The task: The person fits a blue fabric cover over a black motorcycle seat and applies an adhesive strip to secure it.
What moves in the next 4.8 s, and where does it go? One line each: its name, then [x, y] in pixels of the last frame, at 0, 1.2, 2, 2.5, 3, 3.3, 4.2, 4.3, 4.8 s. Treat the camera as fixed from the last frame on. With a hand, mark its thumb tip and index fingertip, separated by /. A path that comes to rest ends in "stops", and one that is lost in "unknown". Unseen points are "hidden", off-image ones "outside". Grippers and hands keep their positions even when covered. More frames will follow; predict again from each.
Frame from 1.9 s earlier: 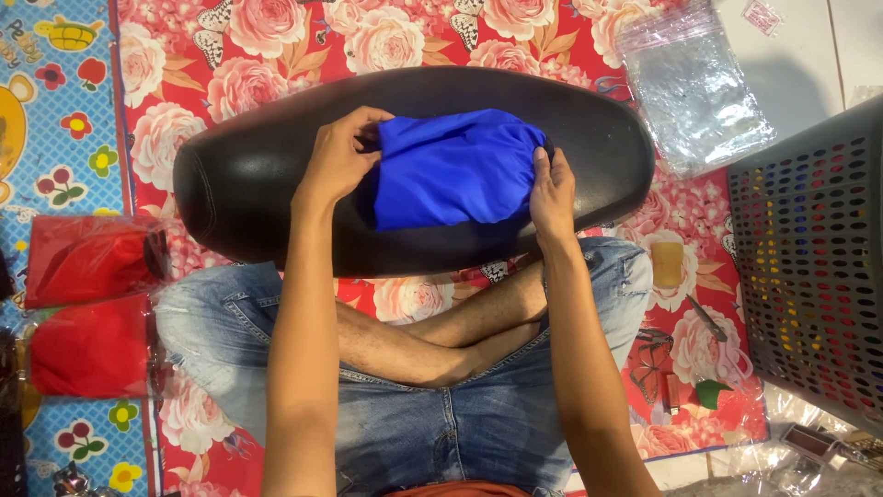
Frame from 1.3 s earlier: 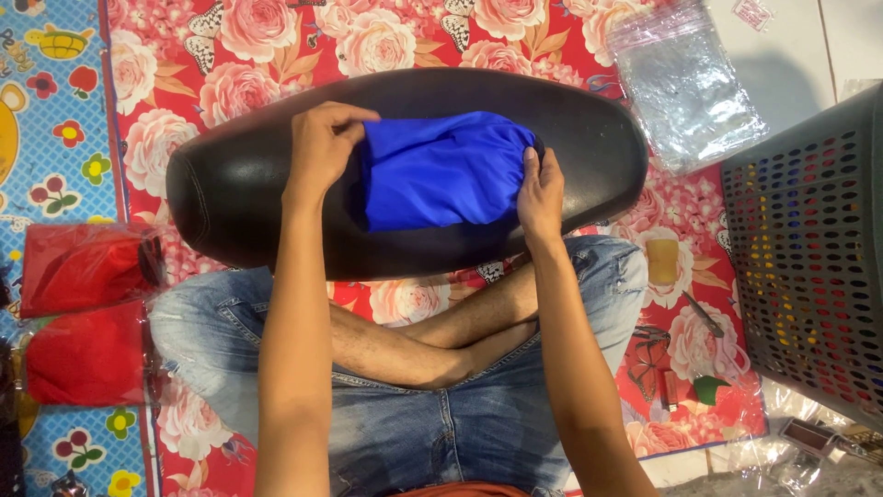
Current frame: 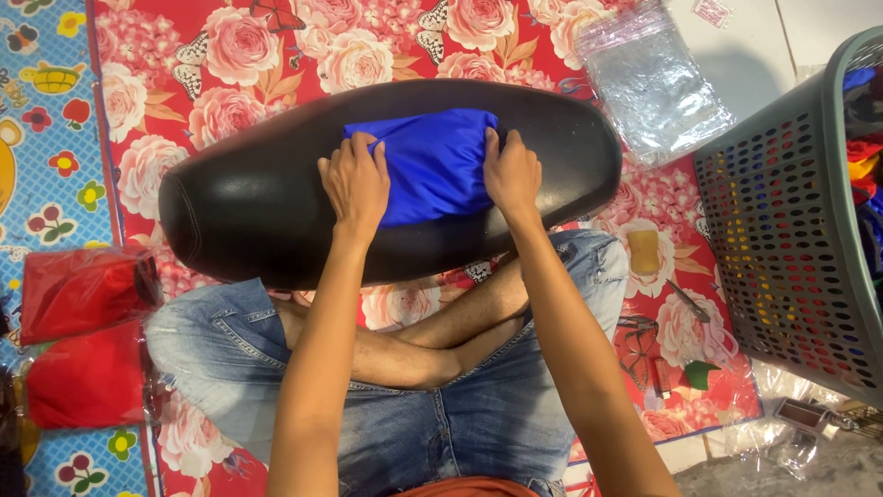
left hand: [379, 146]/[371, 145] [383, 149]/[373, 151] [382, 150]/[373, 152] [382, 147]/[373, 151] [383, 148]/[373, 153] [384, 147]/[372, 153] [382, 160]/[362, 128] [383, 164]/[362, 130] [382, 140]/[379, 118]
right hand: [491, 132]/[504, 147] [493, 179]/[496, 166] [490, 185]/[502, 182] [494, 192]/[504, 189] [501, 190]/[517, 180] [494, 167]/[515, 143] [470, 156]/[472, 115] [472, 159]/[478, 109] [480, 152]/[490, 130]

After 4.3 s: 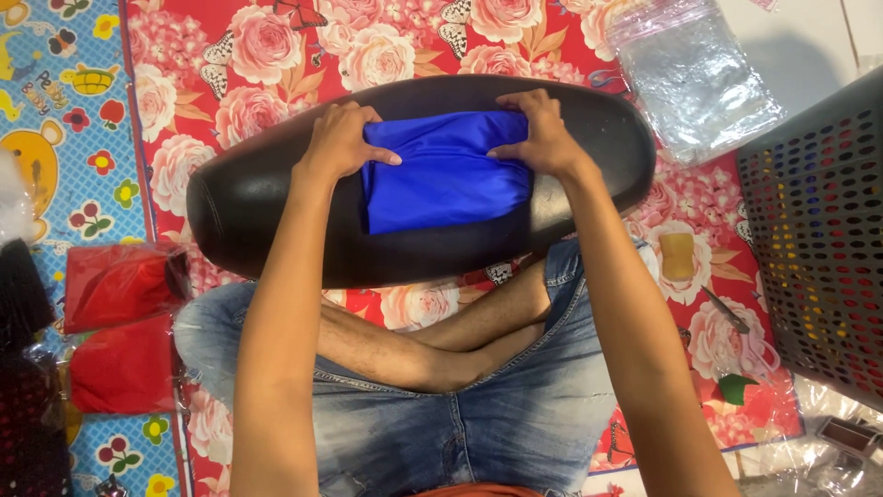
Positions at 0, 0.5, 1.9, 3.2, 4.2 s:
left hand: [400, 162]/[379, 128] [397, 139]/[394, 117] [431, 219]/[432, 218] [428, 246]/[432, 238] [437, 233]/[438, 229]
right hand: [491, 157]/[498, 104] [499, 150]/[510, 127] [456, 254]/[458, 197] [439, 243]/[427, 236] [391, 161]/[383, 122]

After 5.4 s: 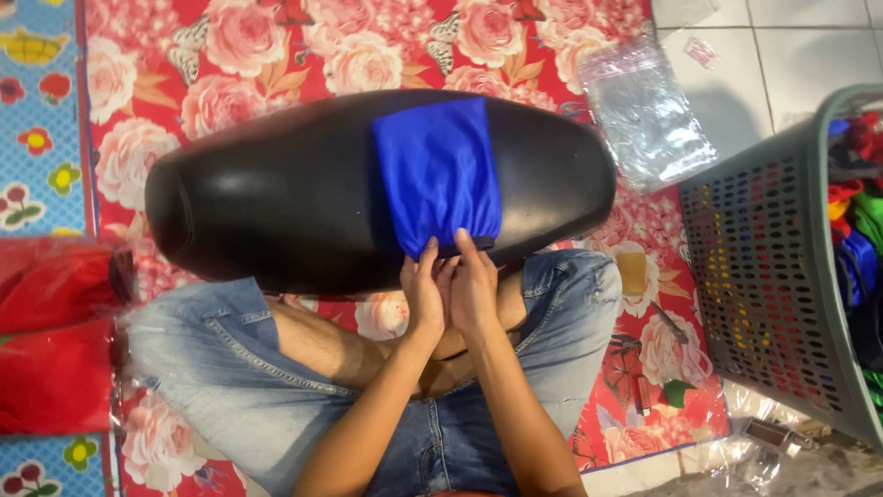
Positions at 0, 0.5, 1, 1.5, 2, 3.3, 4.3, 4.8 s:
blue fabric cover: [439, 177] [472, 201] [439, 249] [443, 253] [456, 222] [533, 202] [467, 237] [462, 229]
left hand: [439, 237]/[431, 234] [415, 247]/[432, 242] [392, 231]/[394, 212] [403, 230]/[414, 221] [532, 94]/[537, 79] [606, 99]/[595, 90] [551, 178]/[569, 156] [578, 224]/[588, 174]
right hand: [471, 215]/[482, 227] [502, 229]/[504, 230] [497, 267]/[491, 240] [520, 274]/[508, 241] [513, 266]/[501, 221] [567, 216]/[520, 220] [502, 236]/[505, 218] [507, 233]/[513, 222]

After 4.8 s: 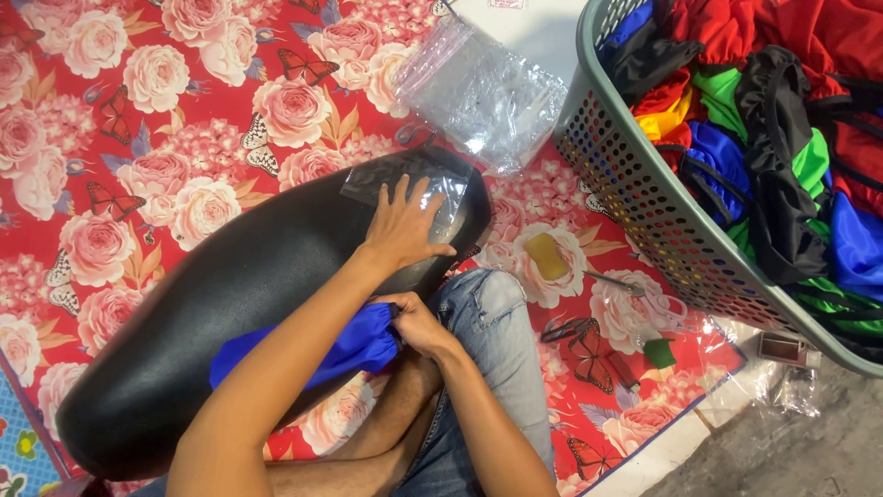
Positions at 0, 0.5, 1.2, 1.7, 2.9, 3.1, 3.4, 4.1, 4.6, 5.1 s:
blue fabric cover: [304, 352] [306, 354] [308, 350] [329, 295] [347, 255] [346, 254] [349, 249] [334, 277] [342, 271] [342, 271]
clear plastic bag: [407, 193] [409, 188] [421, 219] [322, 231] [239, 354] [247, 346] [250, 329] [289, 314] stops
left hand: [454, 252]/[441, 197] [444, 232]/[439, 228] [362, 112]/[364, 116] [201, 264]/[195, 269] [152, 288]/[151, 288] [178, 268]/[175, 265] [228, 230]/[225, 229] [243, 299]/[208, 245] [252, 341]/[208, 298] [233, 326]/[220, 314]
right hand: [364, 320]/[355, 314] [366, 323]/[352, 316] [393, 329]/[354, 305] [398, 295]/[394, 291] [415, 292]/[424, 281] [413, 291]/[424, 274] [415, 288]/[427, 258] [399, 289]/[402, 287] [412, 283]/[410, 281] [410, 284]/[408, 280]

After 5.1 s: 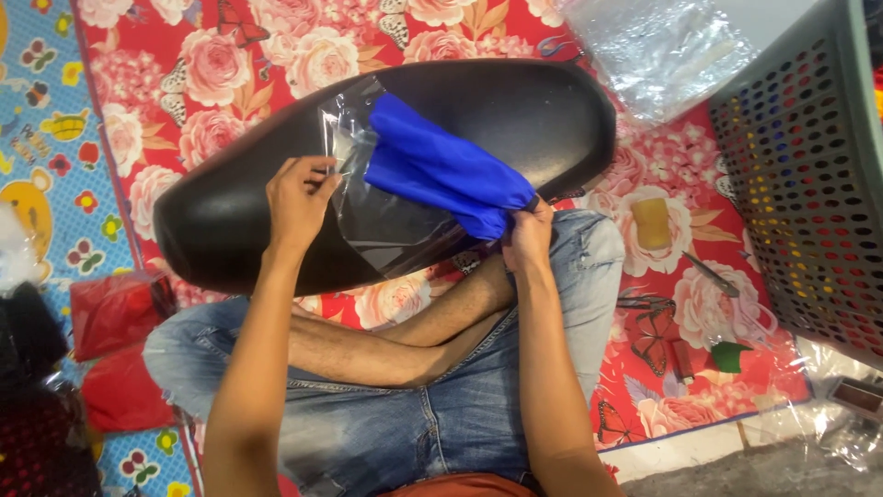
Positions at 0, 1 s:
clear plastic bag: [386, 186] [360, 170]
left hand: [337, 177]/[331, 160] [291, 150]/[274, 135]

